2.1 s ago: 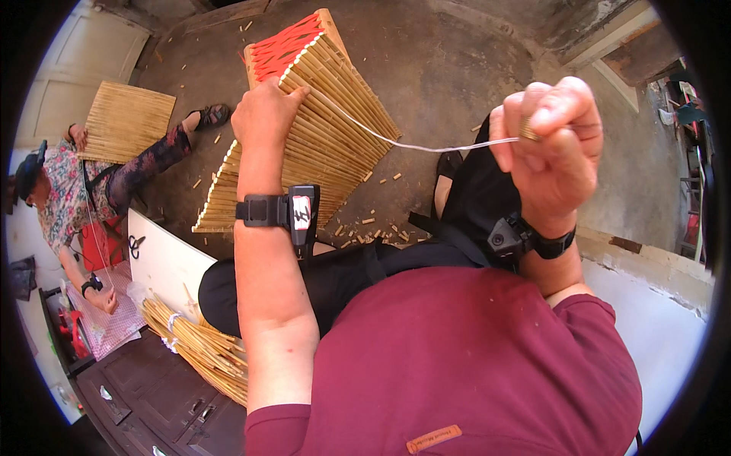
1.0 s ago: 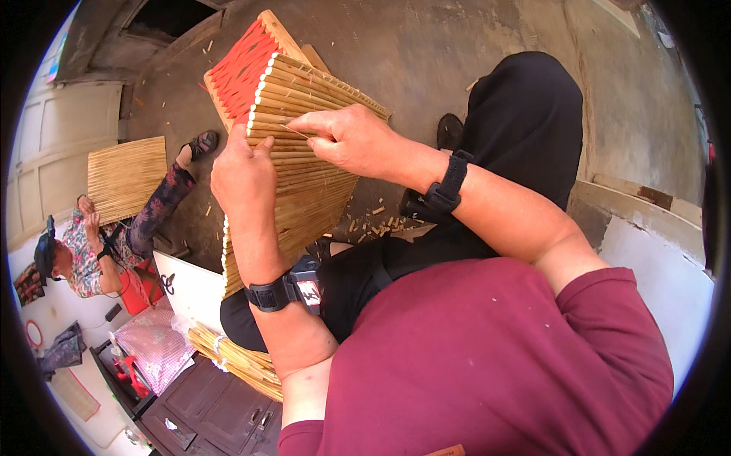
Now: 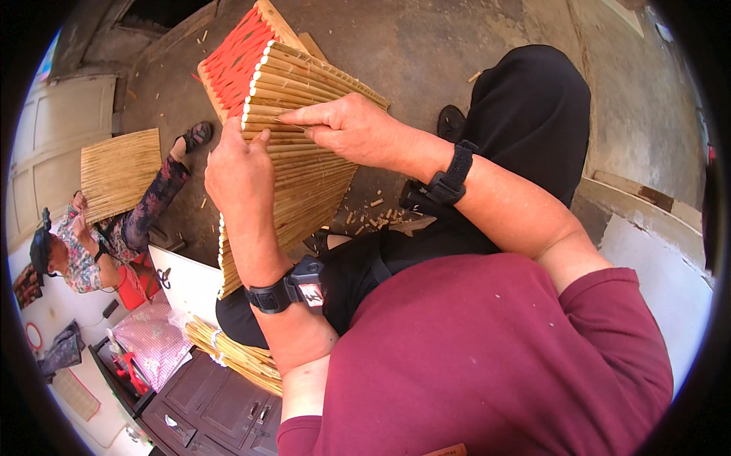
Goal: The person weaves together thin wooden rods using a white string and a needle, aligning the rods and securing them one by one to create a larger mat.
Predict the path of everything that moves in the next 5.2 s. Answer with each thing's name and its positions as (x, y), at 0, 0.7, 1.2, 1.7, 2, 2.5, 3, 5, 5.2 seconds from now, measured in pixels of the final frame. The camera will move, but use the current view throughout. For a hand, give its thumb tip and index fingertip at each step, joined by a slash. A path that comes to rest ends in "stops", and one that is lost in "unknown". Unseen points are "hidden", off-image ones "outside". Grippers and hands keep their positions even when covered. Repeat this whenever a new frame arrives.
woven wooden rod mat: (297, 157) (308, 157) (354, 157) (357, 151) (356, 148) (354, 148) (350, 148) (306, 141) (307, 143)
white string: (297, 129) (308, 126) (432, 189) hidden hidden hidden hidden (307, 119) (309, 125)
metal needle: (283, 123) hidden hidden hidden hidden hidden hidden (292, 111) (295, 117)
left hand: (263, 130)/(246, 125) (284, 135)/(268, 129) (388, 220)/(375, 166) (399, 215)/(387, 163) (392, 213)/(383, 163) (390, 213)/(381, 164) (378, 212)/(371, 164) (275, 126)/(263, 120) (276, 126)/(264, 119)
right hand: (312, 131)/(284, 119) (325, 130)/(305, 116) (423, 167)/(410, 166) (433, 160)/(423, 161) (426, 158)/(418, 159) (423, 156)/(411, 156) (423, 163)/(410, 162) (327, 125)/(306, 113) (324, 134)/(301, 117)

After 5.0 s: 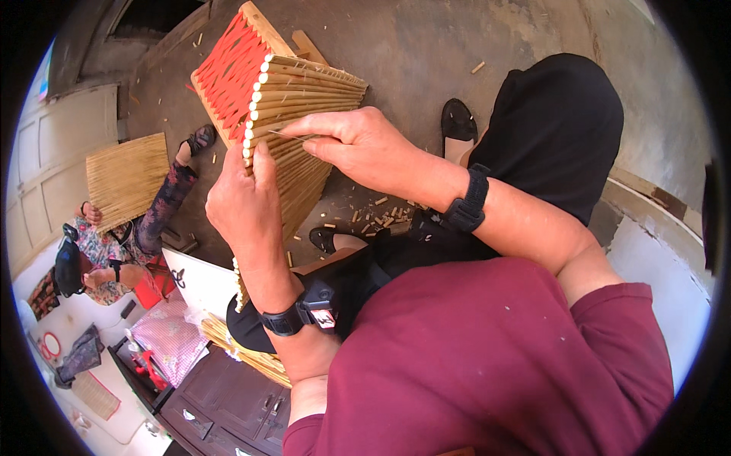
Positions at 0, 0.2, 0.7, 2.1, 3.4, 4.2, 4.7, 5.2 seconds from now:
woven wooden rod mat: (295, 160) (296, 161) (296, 163) (299, 160) (341, 172) (327, 171) stops
metal needle: (275, 132) (280, 138) (279, 141) (289, 141) hidden hidden hidden hidden
left hand: (261, 148)/(250, 141) (262, 149)/(250, 140) (262, 150)/(252, 145) (272, 151)/(260, 156) (369, 214)/(354, 183) (359, 204)/(349, 178) stops
right hand: (312, 145)/(291, 132) (311, 153)/(286, 136) (315, 157)/(283, 139) (323, 155)/(292, 142) (407, 186)/(388, 179) (395, 169)/(382, 165) (394, 169)/(388, 171) (385, 165)/(382, 161)

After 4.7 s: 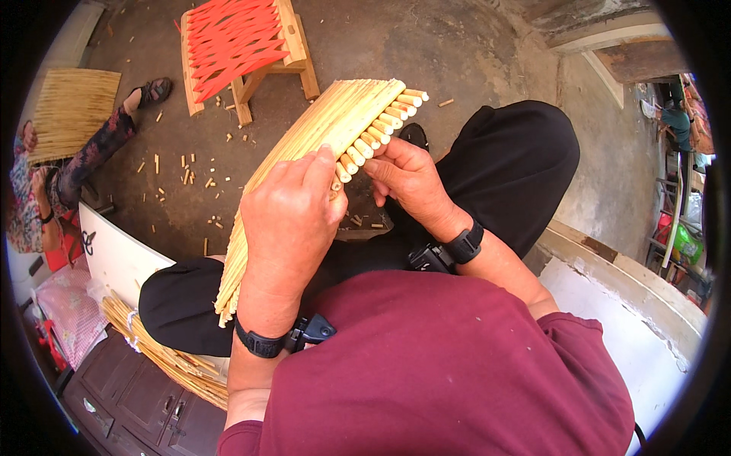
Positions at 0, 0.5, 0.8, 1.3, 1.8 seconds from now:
woven wooden rod mat: (308, 141) (305, 144) (280, 159) (146, 224) (198, 31)
white string: hidden hidden hidden (164, 290) (221, 188)
left hand: (330, 183)/(330, 155) (330, 182)/(332, 154) (315, 198)/(310, 161) unknown
right hand: (367, 161)/(359, 162) (360, 154)/(357, 150) (364, 168)/(348, 140) (360, 149)/(393, 26) (306, 27)/(275, 23)

